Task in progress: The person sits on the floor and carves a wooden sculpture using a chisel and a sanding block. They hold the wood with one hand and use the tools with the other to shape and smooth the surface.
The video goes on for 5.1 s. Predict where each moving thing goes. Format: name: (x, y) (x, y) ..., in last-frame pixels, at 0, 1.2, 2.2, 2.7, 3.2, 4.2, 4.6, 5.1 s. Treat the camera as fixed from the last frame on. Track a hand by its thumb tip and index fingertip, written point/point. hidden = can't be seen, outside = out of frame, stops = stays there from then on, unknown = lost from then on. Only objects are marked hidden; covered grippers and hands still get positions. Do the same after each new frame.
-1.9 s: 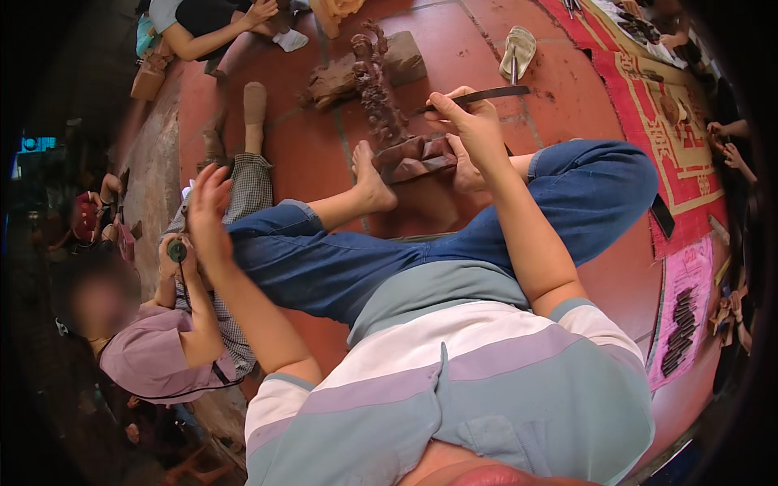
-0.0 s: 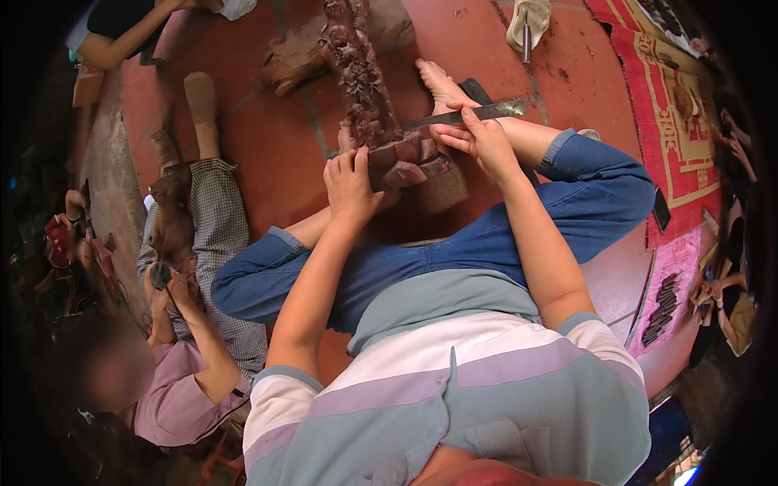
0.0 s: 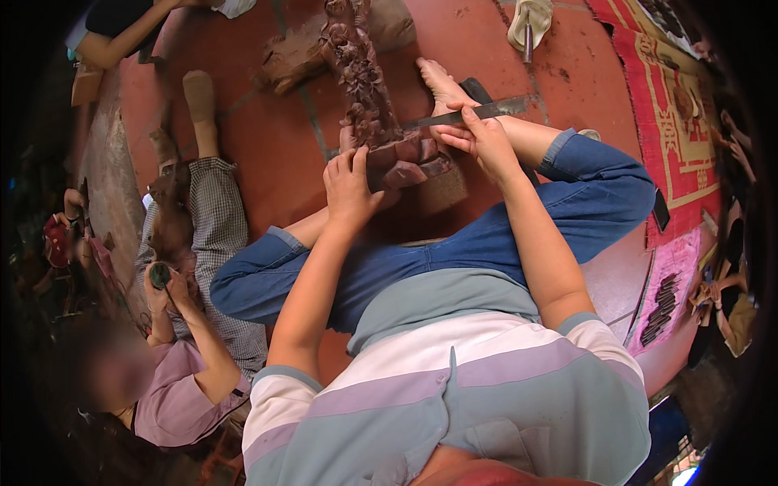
flat metal chisel blade: (464, 115) (438, 164) (429, 153) (441, 178) (430, 169) (418, 182) (427, 164) (447, 162)
left hand: (380, 190)/(364, 147) (419, 157)/(440, 152) (416, 145)/(429, 137) (424, 166)/(441, 160) (414, 155)/(430, 149) (404, 166)/(423, 155) (410, 153)/(430, 145) (431, 152)/(443, 146)
right hand: (461, 110)/(450, 110) (413, 151)/(423, 148) (405, 144)/(413, 140) (415, 166)/(423, 161) (408, 156)/(412, 148) (403, 166)/(406, 162) (407, 150)/(410, 143) (414, 151)/(423, 147)

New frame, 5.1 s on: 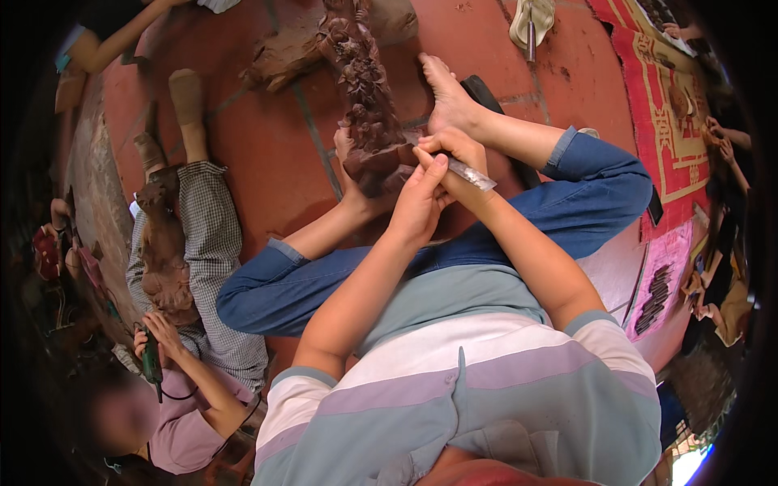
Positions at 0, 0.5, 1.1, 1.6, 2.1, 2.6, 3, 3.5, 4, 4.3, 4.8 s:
flat metal chisel blade: (453, 165) (455, 165) (456, 163) (455, 137) (466, 153) (463, 155) (461, 163) (448, 170) (436, 151) (423, 158) (418, 151)
left hand: (439, 156)/(448, 147) (444, 158)/(450, 154) (447, 156)/(452, 152) (452, 138)/(455, 131) (460, 158)/(462, 153) (459, 159)/(458, 153) (439, 182)/(445, 178) (381, 179)/(344, 157) (381, 179)/(344, 154) (379, 180)/(343, 154) (372, 183)/(341, 157)
right hand: (419, 154)/(428, 149) (420, 153)/(428, 149) (423, 153)/(429, 150) (424, 132)/(428, 132) (435, 144)/(439, 151) (434, 144)/(438, 152) (432, 157)/(435, 163) (421, 161)/(426, 157) (407, 147)/(412, 144) (401, 152)/(406, 149) (400, 152)/(411, 146)

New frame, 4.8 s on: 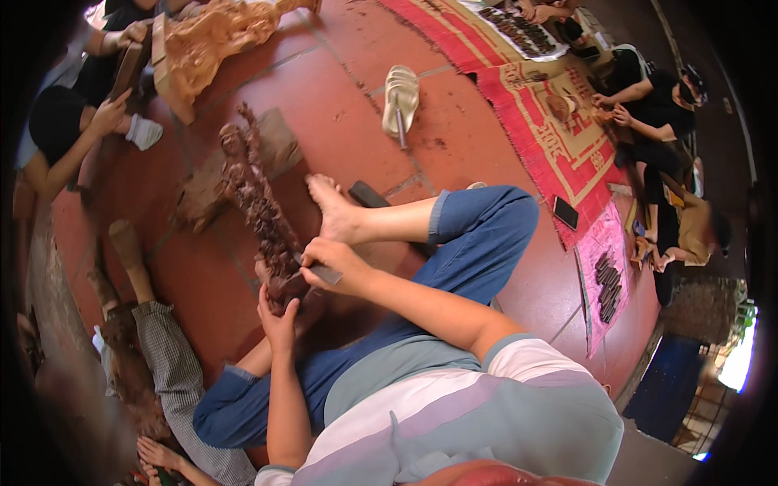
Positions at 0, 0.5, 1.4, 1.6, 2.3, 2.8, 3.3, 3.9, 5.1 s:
flat metal chisel blade: (319, 269) (317, 273) (321, 278) stops

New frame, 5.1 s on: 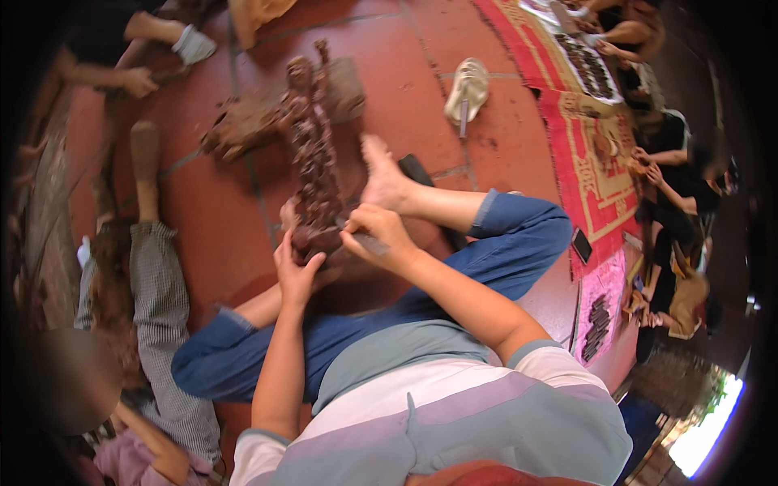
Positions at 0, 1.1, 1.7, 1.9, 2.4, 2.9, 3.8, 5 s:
carved dark wooden sculpture: (314, 158) (314, 163) (306, 164) (306, 163) (315, 163) (320, 161) (320, 164) (325, 169)
flat metal chisel blade: (362, 239) (363, 245) (356, 244) (358, 250) (358, 239) (369, 225) (375, 183) (336, 202)
right hand: (348, 234)/(355, 232) (349, 241)/(351, 235) (343, 238)/(346, 232) (343, 241)/(347, 236) (343, 232)/(347, 227) (350, 224)/(351, 218) (355, 200)/(360, 197) (319, 220)/(326, 216)

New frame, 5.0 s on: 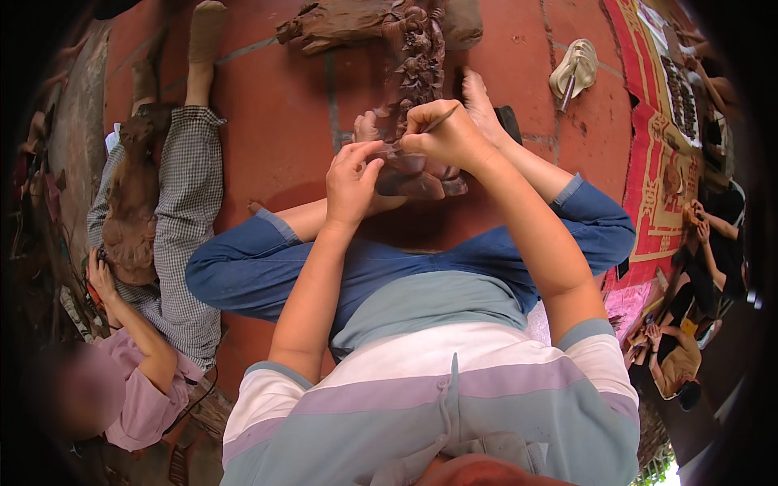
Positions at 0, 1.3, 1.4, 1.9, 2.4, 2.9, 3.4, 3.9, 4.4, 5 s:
flat metal chisel blade: (428, 128) (423, 126) (459, 125) (434, 134) (439, 128) (456, 130) (455, 137) (432, 138) (432, 134) (454, 129)
left hand: (382, 166)/(377, 139) (398, 186)/(362, 143) (399, 186)/(362, 143) unknown

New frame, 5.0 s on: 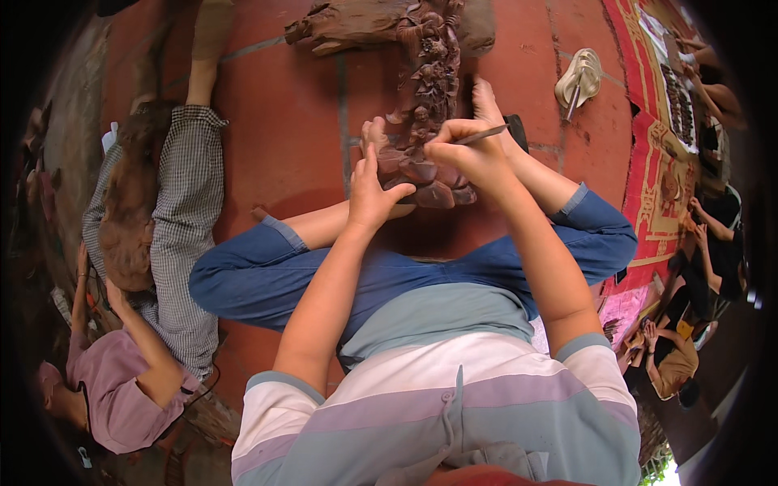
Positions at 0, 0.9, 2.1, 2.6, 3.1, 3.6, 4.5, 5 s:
carved dark wooden sculpture: (430, 92) (430, 92) (429, 92) (426, 90) (429, 93) (415, 86) (421, 90) hidden
flat metal chisel blade: (468, 139) (473, 153) (471, 152) (442, 142) (492, 154) (470, 160) (504, 140) (486, 129)
left hand: (410, 190)/(368, 142) (411, 189)/(368, 143) (410, 189)/(368, 141) (408, 188)/(364, 142) (409, 184)/(368, 142) (384, 168)/(366, 147) (405, 193)/(362, 150) unknown
right hand: (426, 151)/(431, 152) (431, 158)/(434, 160) (433, 161)/(437, 162) (417, 154)/(421, 156) (451, 164)/(455, 167) (440, 165)/(441, 166) (465, 147)/(472, 150) (457, 150)/(456, 143)

